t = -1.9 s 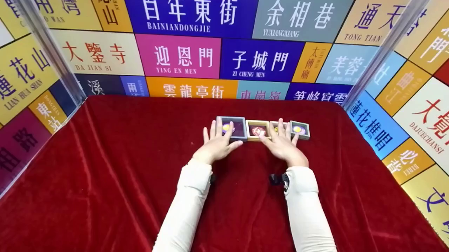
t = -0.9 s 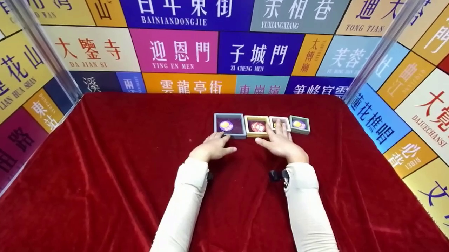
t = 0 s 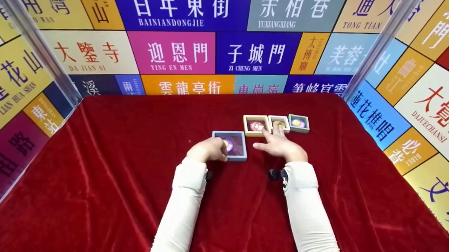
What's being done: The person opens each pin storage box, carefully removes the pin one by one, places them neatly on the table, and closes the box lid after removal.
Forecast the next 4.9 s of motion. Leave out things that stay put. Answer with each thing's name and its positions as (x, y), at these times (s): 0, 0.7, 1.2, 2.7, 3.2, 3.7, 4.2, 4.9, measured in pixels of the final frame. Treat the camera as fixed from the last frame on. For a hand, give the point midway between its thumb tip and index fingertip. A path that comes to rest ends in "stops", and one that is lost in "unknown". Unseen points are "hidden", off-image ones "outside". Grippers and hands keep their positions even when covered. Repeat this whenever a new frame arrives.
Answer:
blue-gray pin storage box: (229, 146) (231, 148) (236, 149) (246, 145) (246, 141) (246, 138) (245, 137) (239, 138)
round purple and yellow pin: (227, 145) (230, 149) (234, 151) (243, 145) (243, 142) (243, 139) (242, 139) hidden
left hand: (230, 156) (237, 151) (241, 154) (246, 155) (246, 152) (246, 150) (245, 148) (247, 132)
right hand: (263, 133) (251, 147) (256, 150) (264, 145) (261, 133) (261, 127) (255, 126) (244, 126)

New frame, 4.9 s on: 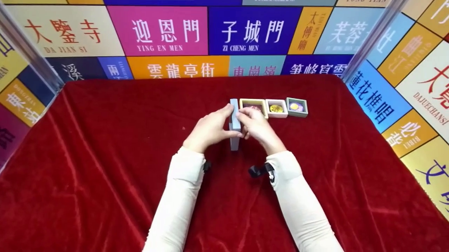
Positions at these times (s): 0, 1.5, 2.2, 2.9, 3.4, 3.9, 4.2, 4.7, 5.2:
right hand: (240, 112) (242, 111) (242, 113) (243, 111) (244, 112) (244, 112) (246, 113) (247, 113) (254, 114)

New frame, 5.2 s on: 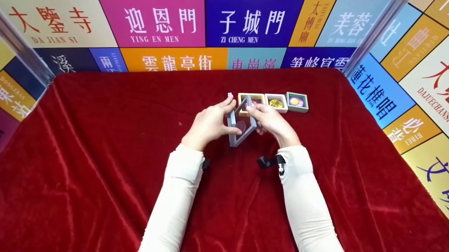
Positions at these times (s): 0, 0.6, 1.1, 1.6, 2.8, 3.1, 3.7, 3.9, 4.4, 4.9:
blue-gray pin storage box: (240, 125) (247, 127) (247, 128) (250, 129) (244, 128) (243, 129) (244, 130) (244, 129) (245, 129) (250, 129)
round purple and yellow pin: hidden hidden hidden hidden (244, 126) (244, 127) (245, 130) (246, 131) (247, 129) (262, 121)
right hand: (253, 109) (271, 128) (272, 129) (271, 127) (245, 124) (249, 128) (247, 130) (247, 129) (249, 128) (266, 119)

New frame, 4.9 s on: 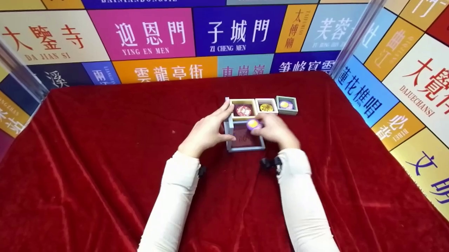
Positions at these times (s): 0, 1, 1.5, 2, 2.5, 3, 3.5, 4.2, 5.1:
round purple and yellow pin: (253, 125) (305, 116) (300, 119) (298, 123) (296, 127) stops
right hand: (257, 123) (309, 115) (304, 118) (302, 123) (301, 125) (298, 119) (263, 129) (263, 136) (257, 151)

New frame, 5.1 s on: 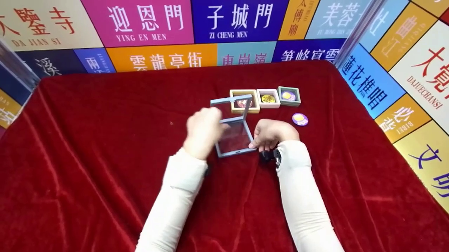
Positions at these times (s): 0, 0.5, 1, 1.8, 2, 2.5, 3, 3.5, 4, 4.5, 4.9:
blue-gray pin storage box: (234, 128) (223, 121) (219, 120) (172, 111) (164, 112) (160, 112) stops
yellow storage box with red pin: (245, 101) (245, 101) (245, 101) (245, 101) (245, 101) (245, 101) (243, 101) (242, 106) (244, 127) stops
left hand: (227, 122) (241, 142) (237, 140) (190, 129) (181, 128) (184, 130) (200, 129) (204, 129) (204, 129) (233, 132) (235, 140)
right hand: (258, 144) (249, 143) (246, 142) (247, 143) (247, 142) (249, 123) (252, 107) (249, 117) (259, 132) (262, 116) (260, 124)

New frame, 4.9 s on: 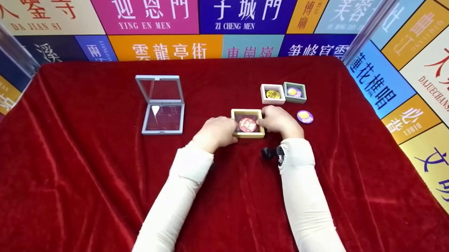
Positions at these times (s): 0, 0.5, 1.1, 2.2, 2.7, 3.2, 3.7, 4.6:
yellow storage box with red pin: (248, 123) (239, 127) (238, 127) (249, 127) (250, 127) (251, 125) (251, 120) (241, 120)
left hand: (238, 135) (237, 136) (235, 138) (246, 143) (242, 140) (243, 138) (246, 137) (248, 117)
right hand: (264, 120) (255, 124) (255, 123) (265, 122) (266, 120) (267, 117) (263, 104) (245, 104)

